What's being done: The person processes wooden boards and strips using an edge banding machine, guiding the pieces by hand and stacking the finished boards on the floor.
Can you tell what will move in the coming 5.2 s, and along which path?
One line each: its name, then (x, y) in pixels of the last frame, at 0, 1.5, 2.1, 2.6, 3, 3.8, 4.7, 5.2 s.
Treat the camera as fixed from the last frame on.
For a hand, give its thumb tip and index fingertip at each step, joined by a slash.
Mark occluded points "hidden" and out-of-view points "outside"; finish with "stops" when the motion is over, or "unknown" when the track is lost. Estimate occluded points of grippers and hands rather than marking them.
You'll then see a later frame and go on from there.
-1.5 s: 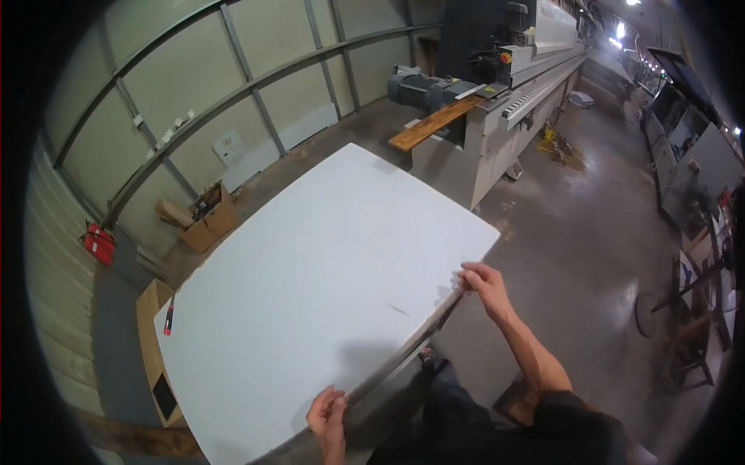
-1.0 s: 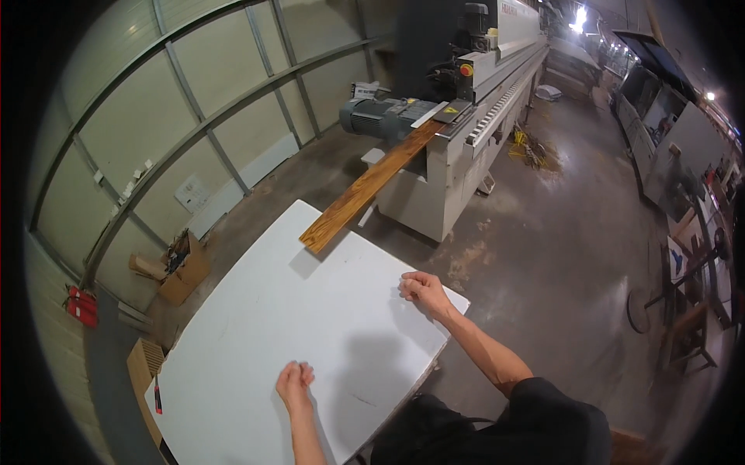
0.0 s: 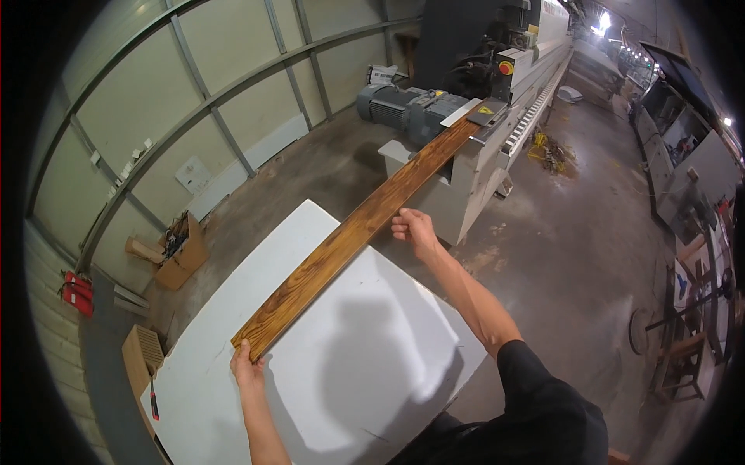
long brown wood-grain board: (359, 228) (301, 294) (276, 376) (293, 434) (305, 464) (296, 455) (293, 458) (347, 417)
left hand: (243, 339)/(246, 340) (179, 419)/(186, 418) (186, 452)/(174, 451) outside outside outside outside outside
right hand: (402, 209)/(400, 213) (335, 262)/(332, 266) (284, 363)/(285, 355) (276, 451)/(273, 438) outside/(278, 458) (351, 424)/(328, 418) (335, 433)/(336, 426) (323, 432)/(324, 424)

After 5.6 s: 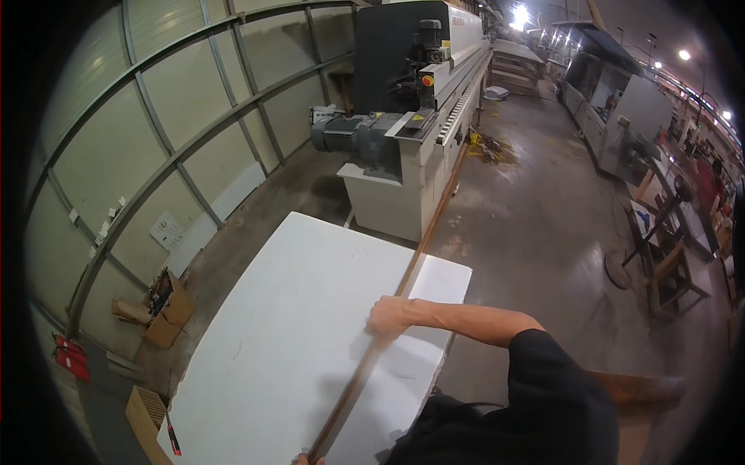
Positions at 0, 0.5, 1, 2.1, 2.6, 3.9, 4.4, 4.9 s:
long brown wood-grain board: (387, 325) (394, 308) stops
left hand: (324, 458)/(311, 458) (329, 455)/(317, 457) (332, 448)/(318, 446) (334, 444)/(322, 443) stops

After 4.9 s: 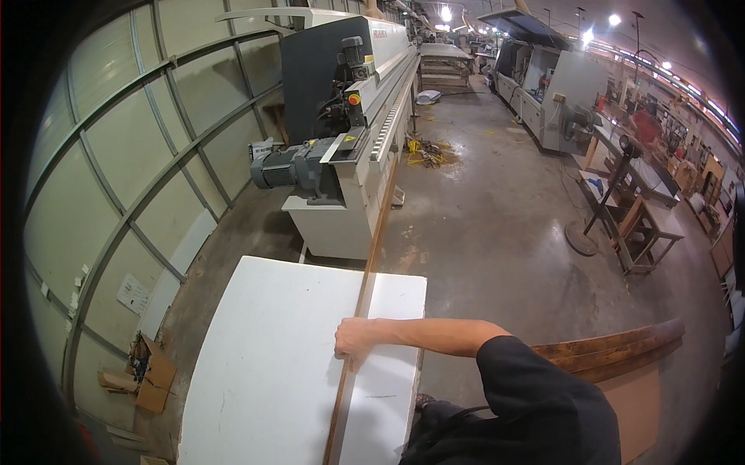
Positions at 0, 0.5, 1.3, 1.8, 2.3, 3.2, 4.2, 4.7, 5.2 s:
long brown wood-grain board: (356, 328) (355, 328) (356, 328) (354, 335) (355, 331) (355, 330) (345, 425) (336, 457) (339, 455)
long brown wood-grain board: hidden hidden (325, 173) (325, 173) (325, 173) (325, 173) (325, 173) (325, 173) (262, 330)
right hand: (358, 366)/(354, 353) (359, 365)/(353, 352) (360, 368)/(351, 355) (359, 368)/(354, 352) (359, 367)/(353, 354) (358, 368)/(353, 355) (365, 362)/(358, 345) (327, 314)/(327, 310) (293, 225)/(288, 220)

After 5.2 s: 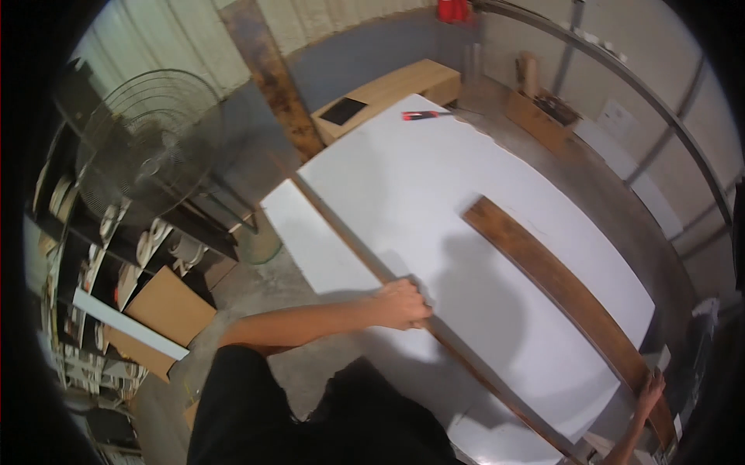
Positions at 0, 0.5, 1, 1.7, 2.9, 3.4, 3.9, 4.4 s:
long brown wood-grain board: (433, 328) (426, 333) (427, 325) (424, 320) (423, 308) (496, 383) (536, 416) (527, 446)
long brown wood-grain board: (588, 312) (573, 304) (549, 284) (252, 260) (301, 253) (561, 399) (588, 460) (563, 464)
left hand: (417, 327)/(414, 313) (410, 325)/(412, 309) (417, 327)/(417, 315) (430, 311)/(456, 272) (430, 311)/(442, 292) (409, 321)/(406, 305) (410, 311)/(418, 293) (377, 286)/(388, 276)
right hand: (652, 375)/(657, 369) (648, 365)/(644, 375) (626, 333)/(624, 347) (504, 318)/(516, 314) (506, 376)/(510, 375) (481, 382)/(489, 379) (512, 411)/(536, 408) (525, 448)/(538, 450)

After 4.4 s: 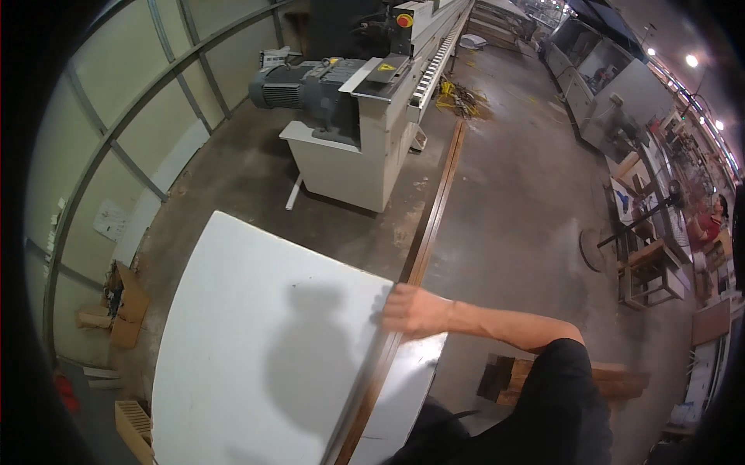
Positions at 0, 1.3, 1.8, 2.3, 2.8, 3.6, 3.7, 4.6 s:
long brown wood-grain board: (398, 320) outside outside outside (353, 446) (365, 345) (364, 344) (374, 325)
long brown wood-grain board: (391, 317) outside outside outside (343, 441) (360, 343) (359, 342) (369, 323)
right hand: (393, 346)/(390, 330) (405, 328)/(402, 297) (412, 331)/(403, 293) (411, 331)/(402, 291) (412, 296)/(400, 283) (386, 320)/(381, 303) (386, 321)/(380, 303) (387, 319)/(376, 300)

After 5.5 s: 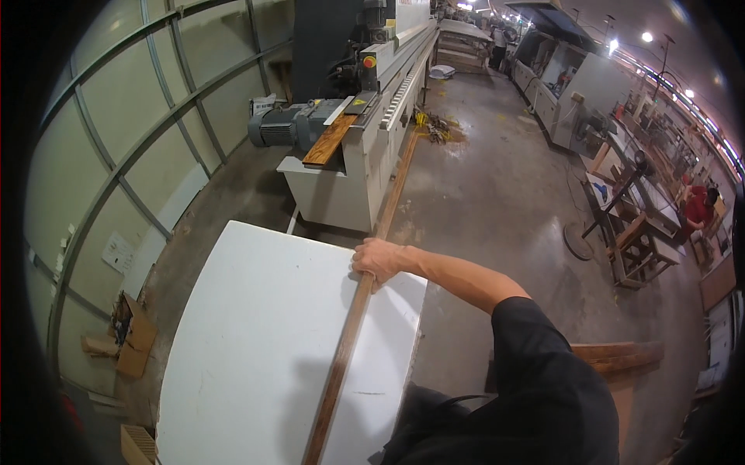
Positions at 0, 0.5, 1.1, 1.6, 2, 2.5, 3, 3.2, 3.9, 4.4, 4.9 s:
long brown wood-grain board: (360, 305) (359, 306) (360, 379) (346, 426) (346, 431) (347, 446) outside outside outside outside outside
long brown wood-grain board: (355, 302) (354, 304) (353, 377) (340, 423) (340, 428) (340, 444) outside (323, 464) (312, 464) outside outside
long brown wood-grain board: (329, 138) (329, 138) (329, 138) (277, 216) (272, 238) (273, 271) (258, 313) (253, 322) (227, 381) outside hidden
right hand: (375, 290)/(367, 274) (375, 289)/(368, 273) (355, 239)/(345, 230) (321, 176)/(310, 169) (307, 172)/(304, 167) (308, 167)/(307, 163) (285, 195)/(297, 189) (274, 206)/(289, 200) (237, 277)/(257, 264) (239, 396)/(240, 380) (284, 450)/(275, 445)

